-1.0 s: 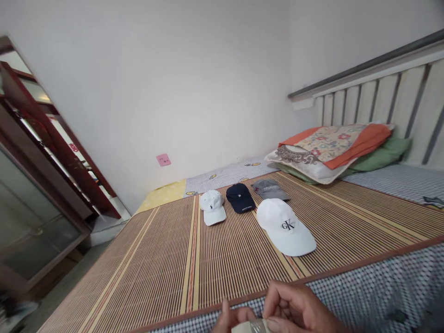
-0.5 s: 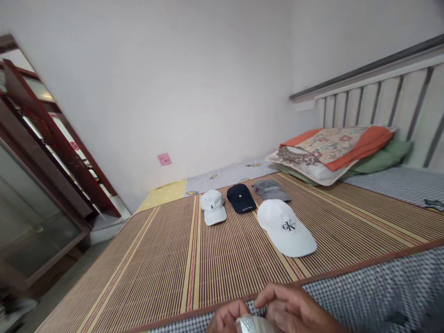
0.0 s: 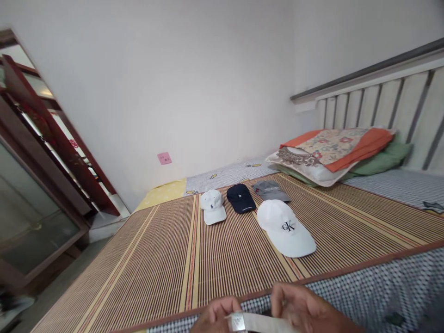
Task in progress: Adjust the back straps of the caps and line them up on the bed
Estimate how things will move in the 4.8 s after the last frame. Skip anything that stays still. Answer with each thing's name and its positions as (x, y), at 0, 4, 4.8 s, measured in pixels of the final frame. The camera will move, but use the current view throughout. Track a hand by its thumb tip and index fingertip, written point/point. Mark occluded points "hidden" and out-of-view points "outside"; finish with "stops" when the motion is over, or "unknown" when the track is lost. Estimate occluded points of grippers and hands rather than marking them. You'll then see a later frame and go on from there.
beige cap with metal buckle: (258, 325) (256, 318) (278, 323)
right hand: (285, 313)/(277, 319) (275, 307)/(265, 309) (287, 297)/(276, 294)

